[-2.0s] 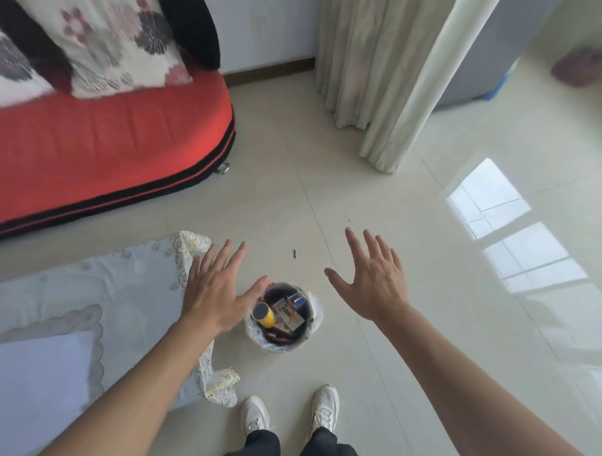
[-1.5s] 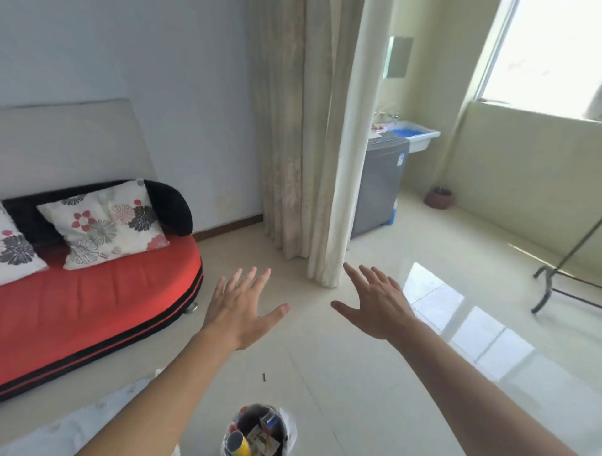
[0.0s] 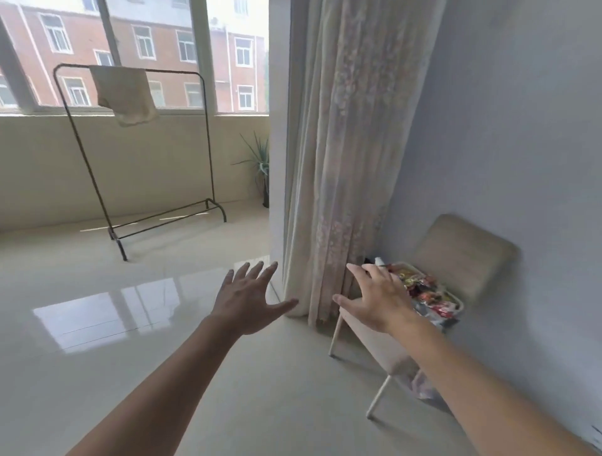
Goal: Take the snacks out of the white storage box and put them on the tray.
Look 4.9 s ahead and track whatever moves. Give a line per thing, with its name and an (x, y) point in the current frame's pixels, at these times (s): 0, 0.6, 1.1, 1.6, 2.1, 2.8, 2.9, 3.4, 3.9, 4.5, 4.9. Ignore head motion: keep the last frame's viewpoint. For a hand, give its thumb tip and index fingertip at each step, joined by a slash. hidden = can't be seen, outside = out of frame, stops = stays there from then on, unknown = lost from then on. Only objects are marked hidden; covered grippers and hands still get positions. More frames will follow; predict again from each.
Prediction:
orange-label snack packet: hidden (428, 280) (428, 280) (428, 280) (428, 280) (428, 280) (428, 280) (429, 279) (426, 278) (429, 273) (449, 251)
orange-label snack packet: hidden (425, 296) (425, 296) (425, 296) (425, 296) (425, 296) (425, 296) (426, 296) (428, 298) (437, 292) (462, 269)
left hand: (297, 297)/(276, 258) (384, 280)/(370, 249) (397, 251)/(395, 228) (405, 251)/(406, 234) (430, 251)/(431, 241) (431, 271)/(436, 266) (431, 275)/(436, 270) (428, 281)/(434, 275) (424, 281)/(432, 273) (428, 277)/(435, 269) (447, 257)/(454, 245)
right hand: (335, 293)/(350, 263) (444, 296)/(462, 283) (442, 271)/(465, 260) (438, 263)/(458, 257) (448, 267)/(463, 262) (432, 283)/(446, 283) (428, 286)/(443, 287) (422, 293)/(440, 294) (424, 297)/(441, 296) (433, 292)/(448, 287) (459, 271)/(476, 266)

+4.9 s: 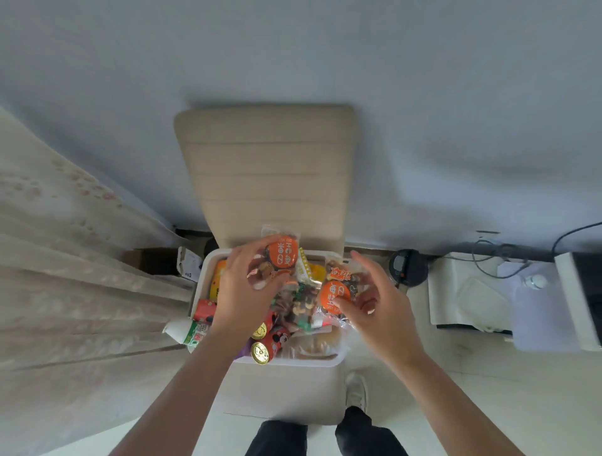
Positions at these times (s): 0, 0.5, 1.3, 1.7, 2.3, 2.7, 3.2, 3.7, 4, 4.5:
orange-label snack packet: (278, 257) (439, 228) hidden hidden hidden hidden hidden hidden hidden hidden
orange-label snack packet: (338, 291) outside hidden hidden hidden hidden hidden hidden hidden hidden
left hand: (287, 277)/(278, 238) (444, 275)/(450, 197) unknown
right hand: (336, 303)/(350, 257) outside unknown

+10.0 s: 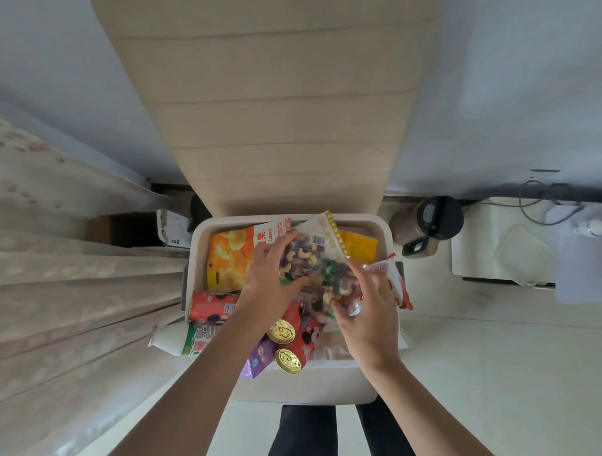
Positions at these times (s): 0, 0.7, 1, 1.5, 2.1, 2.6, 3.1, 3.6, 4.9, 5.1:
clear mixed nut packet with barcode: (302, 259) (285, 247) (235, 257) hidden hidden hidden hidden hidden hidden hidden
clear and green mixed nut packet: (335, 287) (345, 285) (379, 269) hidden hidden hidden hidden hidden hidden outside
left hand: (309, 276)/(296, 230) (294, 273)/(279, 219) (267, 293)/(199, 195) unknown
right hand: (328, 301)/(352, 259) (340, 307)/(350, 255) (379, 310)/(391, 205) unknown

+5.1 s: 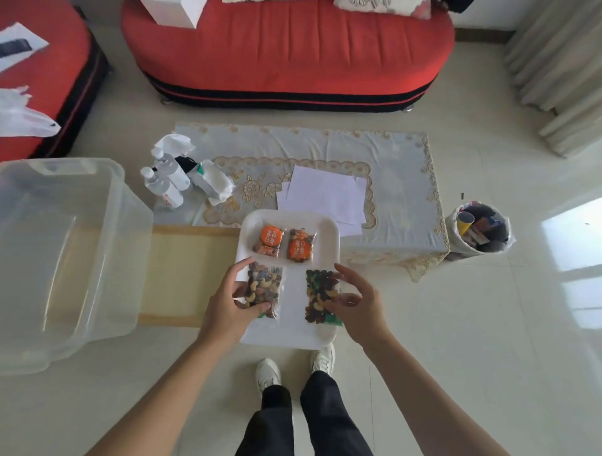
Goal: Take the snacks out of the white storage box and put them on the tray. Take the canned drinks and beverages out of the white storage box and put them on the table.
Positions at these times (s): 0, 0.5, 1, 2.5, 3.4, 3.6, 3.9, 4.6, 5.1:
clear and green mixed nut packet: (323, 297) (303, 297) (304, 296) hidden hidden hidden hidden hidden hidden
right hand: (331, 307)/(335, 269) (308, 306)/(310, 274) (310, 306)/(312, 276) unknown

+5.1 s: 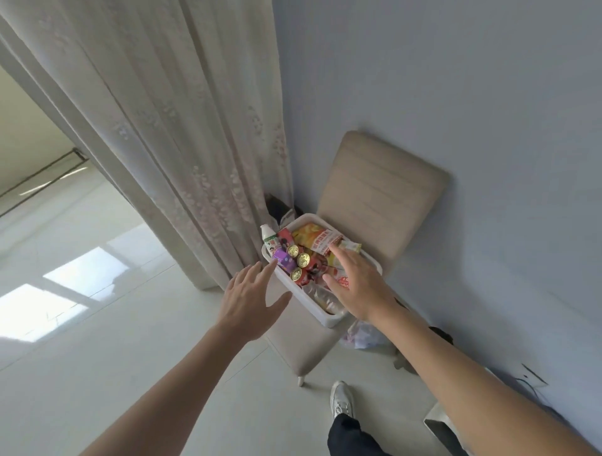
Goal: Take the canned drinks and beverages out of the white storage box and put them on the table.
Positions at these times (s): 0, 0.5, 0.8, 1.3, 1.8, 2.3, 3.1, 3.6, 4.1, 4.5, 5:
red Mickey can with gold lid: (300, 275) (300, 275) (300, 275) (300, 275) (300, 276) (294, 267) (243, 185) (179, 192) (38, 379) outside hidden
red Mickey can with gold lid: (308, 261) (308, 261) (308, 261) (308, 261) (306, 261) (309, 252) (291, 197) (259, 179) (120, 290) outside hidden
left hand: (291, 290)/(275, 258) (302, 277)/(290, 256) (299, 287)/(289, 271) (307, 283)/(295, 274) (309, 281)/(296, 273) (304, 273)/(292, 260) (255, 193)/(241, 173) (189, 195)/(169, 176) (59, 369)/(0, 364) unknown
right hand: (324, 273)/(329, 244) (317, 258)/(314, 236) (312, 273)/(309, 251) (312, 272)/(303, 256) (311, 269)/(303, 257) (311, 263)/(305, 247) (291, 207)/(287, 185) (264, 191)/(250, 164) (142, 297)/(87, 274) outside unknown

